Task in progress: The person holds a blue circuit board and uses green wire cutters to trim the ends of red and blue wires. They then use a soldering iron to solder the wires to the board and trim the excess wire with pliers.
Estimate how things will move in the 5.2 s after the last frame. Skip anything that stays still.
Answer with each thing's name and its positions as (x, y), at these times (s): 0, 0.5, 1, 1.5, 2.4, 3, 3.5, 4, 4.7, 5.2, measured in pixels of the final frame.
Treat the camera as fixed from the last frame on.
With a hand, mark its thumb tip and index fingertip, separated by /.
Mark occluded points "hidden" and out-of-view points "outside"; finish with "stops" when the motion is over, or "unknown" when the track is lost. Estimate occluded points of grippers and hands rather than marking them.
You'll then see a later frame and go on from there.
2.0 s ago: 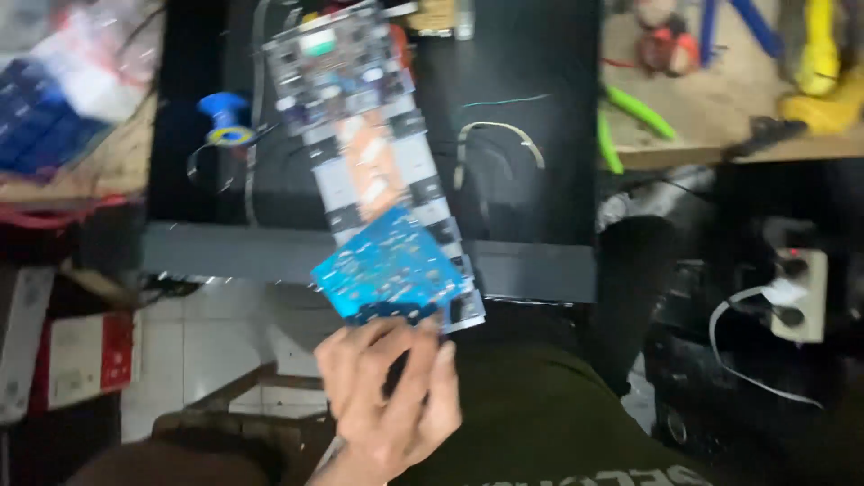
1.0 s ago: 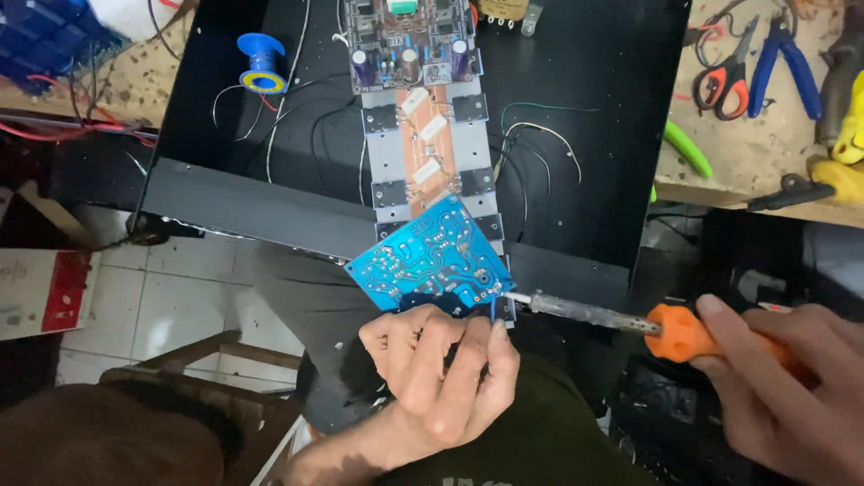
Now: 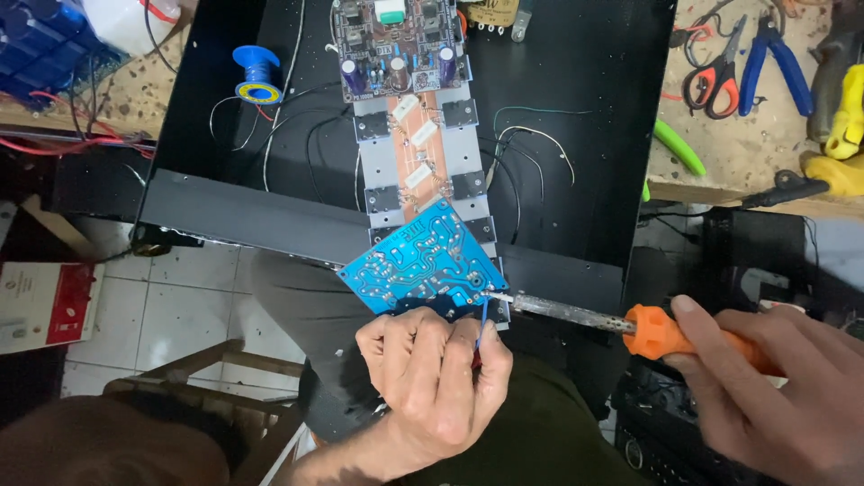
orange-handled soldering iron: (649, 332) (648, 340) (639, 355) (635, 361) (642, 362) (641, 361) (639, 359) (637, 358) (628, 350) (640, 340)
blue wire: (485, 311) (484, 311) (483, 313) (483, 313) (483, 311) (485, 308) (485, 309) (486, 309) (485, 303) (470, 334)
right hand: (679, 376)/(670, 306) (678, 397)/(672, 324) (676, 410)/(670, 351) (666, 423)/(668, 363) (665, 409)/(675, 357) (666, 413)/(674, 358) (667, 419)/(672, 361) (666, 418)/(668, 358) (646, 406)/(663, 356) (661, 388)/(678, 337)

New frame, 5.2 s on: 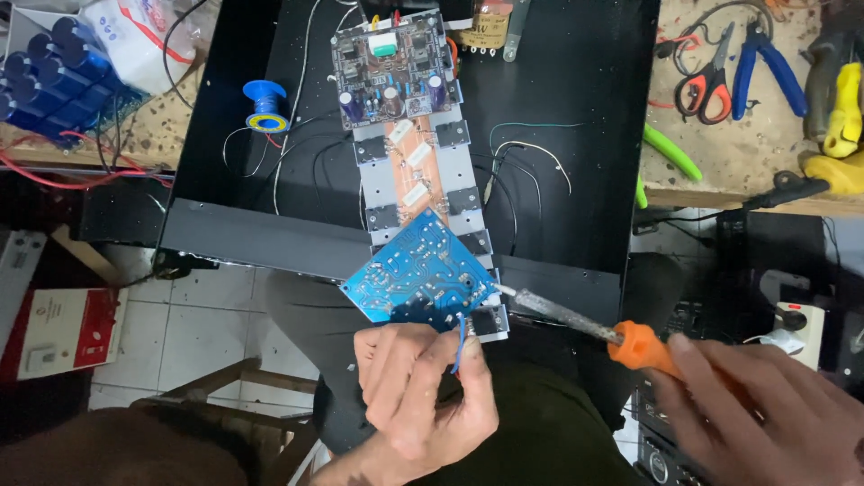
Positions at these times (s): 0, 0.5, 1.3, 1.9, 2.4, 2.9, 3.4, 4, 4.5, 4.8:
orange-handled soldering iron: (635, 346) (631, 349) (675, 332) (694, 303) outside (831, 285) (678, 322) (628, 333) (623, 333) (619, 331)
blue wire: (460, 343) (479, 376) (475, 389) (478, 395) (464, 390) stops
left hand: (471, 339)/(464, 341) (487, 367)/(474, 363) (487, 359)/(470, 354) (490, 379)/(474, 359) (407, 360)/(393, 380) (345, 310)/(297, 245) (435, 354)/(383, 259) (442, 354)/(365, 286) stops
right hand: (658, 393)/(670, 341) (662, 404)/(666, 346) (697, 368)/(711, 322) (713, 333)/(741, 296) outside unknown

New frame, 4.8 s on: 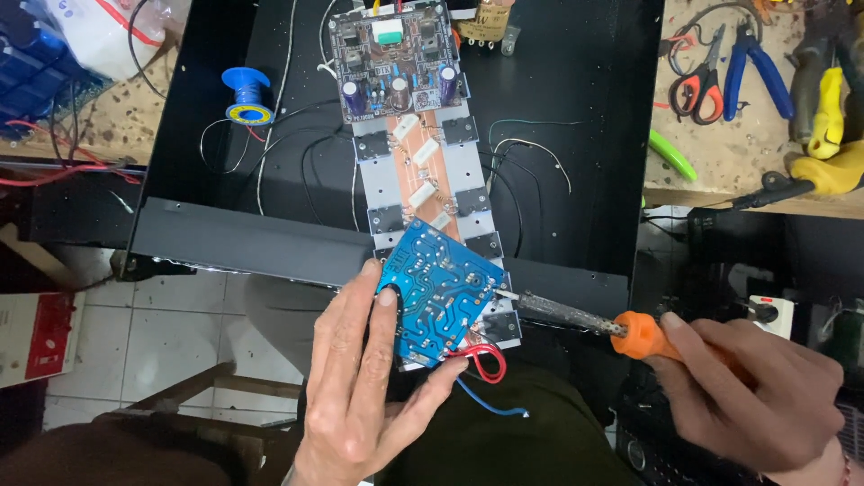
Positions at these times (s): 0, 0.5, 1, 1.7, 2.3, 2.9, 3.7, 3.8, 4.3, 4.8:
orange-handled soldering iron: (637, 336) (633, 337) (662, 345) (636, 339) (634, 336) (642, 339) (626, 333) (625, 333) (641, 327) (640, 316)
left hand: (468, 372)/(391, 299) (469, 368)/(391, 299) (470, 366)/(389, 295) (470, 363)/(391, 295) (469, 363)/(391, 294) (470, 361)/(391, 296) (471, 362)/(392, 293) (470, 363)/(392, 294) (470, 368)/(397, 288) (472, 367)/(406, 274)
right hand: (655, 369)/(669, 327) (652, 375)/(666, 331) (684, 376)/(692, 329) (656, 363)/(669, 329) (654, 361)/(667, 326) (654, 370)/(678, 329) (642, 363)/(660, 324) (642, 368)/(659, 327) (655, 349)/(675, 317) (657, 336)/(668, 309)

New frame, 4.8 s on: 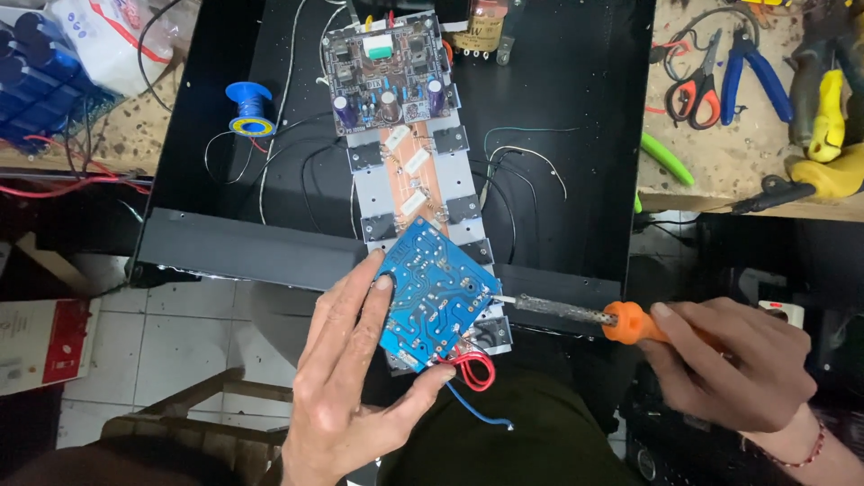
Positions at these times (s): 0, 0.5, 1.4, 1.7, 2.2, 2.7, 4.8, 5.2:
orange-handled soldering iron: (626, 323) (624, 325) (730, 295) (647, 344) (623, 347) (621, 344) hidden hidden
left hand: (454, 373)/(386, 283) (455, 374)/(386, 282) (454, 373)/(383, 286) (451, 370)/(371, 302) stops
right hand: (644, 343)/(654, 316) (639, 340)/(648, 317) (732, 303)/(744, 292) (670, 385)/(675, 337) (641, 363)/(655, 340) (636, 375)/(654, 339) unknown

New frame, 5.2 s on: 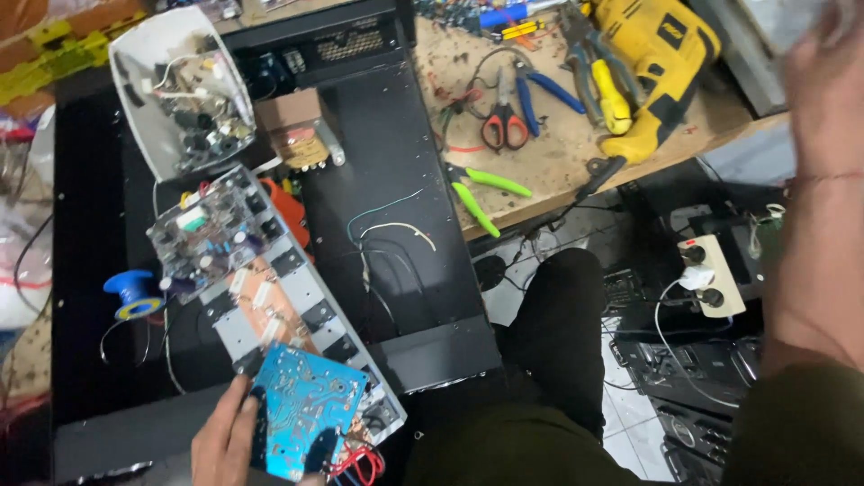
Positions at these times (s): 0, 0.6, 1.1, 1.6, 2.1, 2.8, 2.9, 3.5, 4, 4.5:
blue circuit board: (308, 408) (270, 425) (254, 437) outside outside outside outside outside outside outside
blue-handled cutting pliers: (543, 93) (524, 81) (553, 50) (404, 379) (401, 375) (404, 374) (404, 373) (401, 382) (388, 392) (390, 391)
left hand: (313, 477)/(254, 393) (254, 446)/(212, 395) (250, 445)/(201, 420) outside outside outside outside outside outside outside
right hand: (834, 10)/(833, 9) (519, 109)/(558, 117) (535, 58)/(547, 62) (390, 424)/(403, 368) (377, 416)/(386, 377) (388, 408)/(393, 380) (387, 408)/(393, 377) (389, 408)/(393, 377) (363, 442)/(401, 397) (367, 436)/(402, 393)

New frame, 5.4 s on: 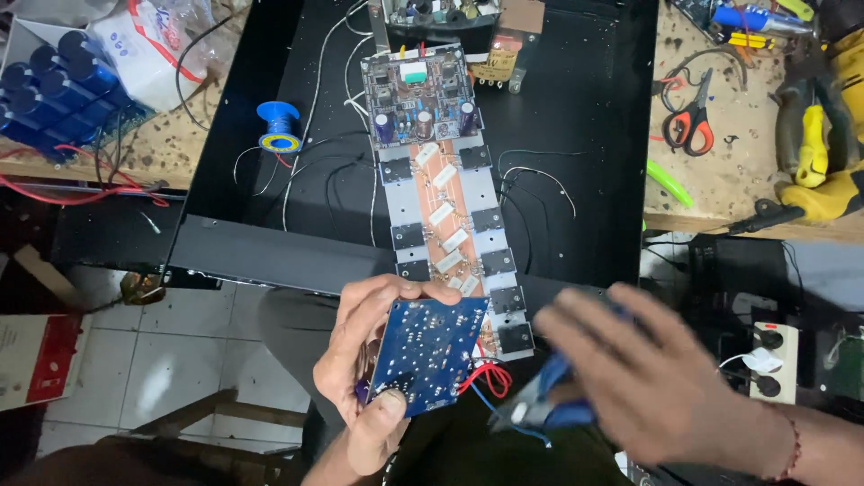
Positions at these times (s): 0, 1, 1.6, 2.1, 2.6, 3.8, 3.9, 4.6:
blue circuit board: (427, 351) (422, 353) (415, 343) (417, 344) (410, 343) (423, 345) stops
blue-handled cutting pliers: (543, 398) (533, 326) (532, 321) (536, 319) (536, 317) (532, 324) (532, 324) (559, 310)
left hand: (391, 387)/(399, 295) (387, 390)/(397, 297) (372, 368)/(393, 280) (373, 368)/(390, 284) (367, 362)/(393, 278) (377, 368)/(397, 284) stops
right hand: (537, 402)/(556, 367) (536, 325)/(579, 324) (529, 313)/(575, 311) (533, 311)/(584, 313) (559, 296)/(578, 294) (539, 323)/(576, 319) (541, 323)/(577, 320) (576, 309)/(593, 298)

